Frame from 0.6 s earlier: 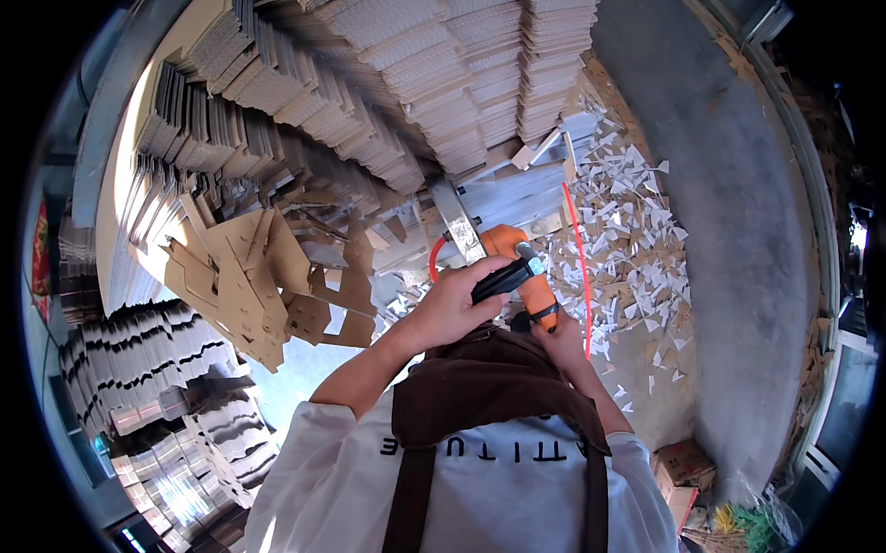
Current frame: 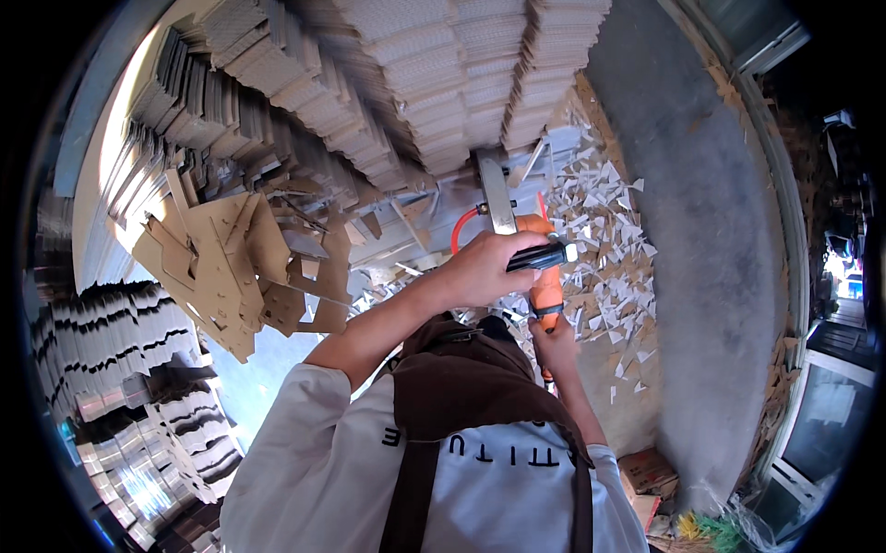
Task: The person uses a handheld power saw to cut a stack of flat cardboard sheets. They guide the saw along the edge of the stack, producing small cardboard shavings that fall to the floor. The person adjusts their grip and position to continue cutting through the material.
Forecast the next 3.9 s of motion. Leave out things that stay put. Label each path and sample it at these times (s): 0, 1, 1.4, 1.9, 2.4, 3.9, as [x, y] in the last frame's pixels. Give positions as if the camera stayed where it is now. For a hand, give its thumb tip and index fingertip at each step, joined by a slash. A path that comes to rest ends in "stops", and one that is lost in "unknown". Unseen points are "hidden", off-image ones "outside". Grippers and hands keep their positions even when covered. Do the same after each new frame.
orange handheld power saw: [527, 243] [486, 269] [446, 265] [440, 265] [472, 271] [637, 185]
left hand: [535, 276]/[548, 248] [489, 325]/[497, 279] [439, 320]/[442, 276] [434, 316]/[439, 279] [470, 324]/[483, 284] [682, 211]/[686, 175]
right hand: [530, 321]/[542, 323] [520, 348]/[533, 329] [490, 338]/[504, 317] [482, 336]/[498, 313] [502, 347]/[515, 329] [654, 276]/[658, 278]

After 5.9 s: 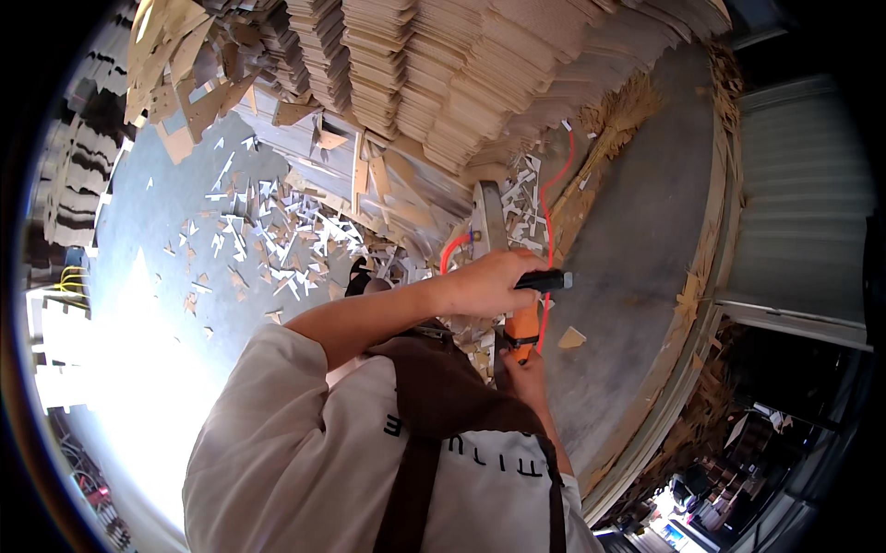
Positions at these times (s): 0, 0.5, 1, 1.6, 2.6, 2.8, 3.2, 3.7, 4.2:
orange handheld power saw: [514, 272] [515, 267] [464, 270] [398, 252] [394, 239] [394, 248] [391, 240] [390, 247] [393, 254]
left hand: [535, 295]/[551, 271] [529, 294]/[543, 267] [475, 315]/[493, 280] [368, 280]/[399, 257] [362, 266]/[392, 244] [364, 275]/[394, 255] [362, 270]/[393, 250] [361, 276]/[391, 257] [365, 284]/[397, 267]
right hand: [504, 352]/[508, 352] [502, 345]/[506, 348] [469, 352]/[476, 349] [371, 336]/[392, 334] [366, 314]/[387, 312] [362, 324]/[381, 321] [363, 313]/[383, 310] [355, 316]/[375, 314] [357, 320]/[374, 319]

